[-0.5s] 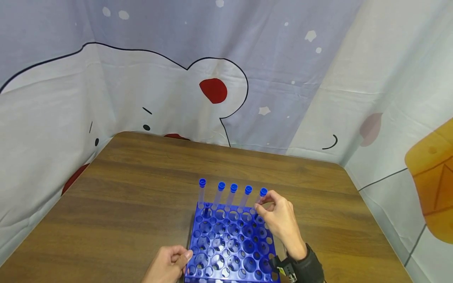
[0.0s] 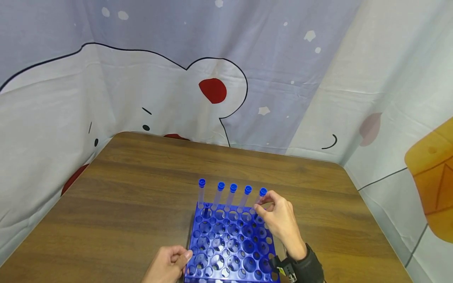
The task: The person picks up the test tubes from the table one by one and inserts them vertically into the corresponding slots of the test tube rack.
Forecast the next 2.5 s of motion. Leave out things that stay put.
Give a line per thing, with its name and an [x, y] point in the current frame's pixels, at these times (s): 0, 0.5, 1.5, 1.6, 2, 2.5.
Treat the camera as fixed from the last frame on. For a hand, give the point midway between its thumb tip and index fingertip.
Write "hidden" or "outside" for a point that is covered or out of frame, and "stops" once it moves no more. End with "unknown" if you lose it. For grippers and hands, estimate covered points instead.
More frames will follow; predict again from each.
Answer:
right hand: [254, 203] [257, 206] [281, 238] [283, 241] [286, 248] [285, 254]

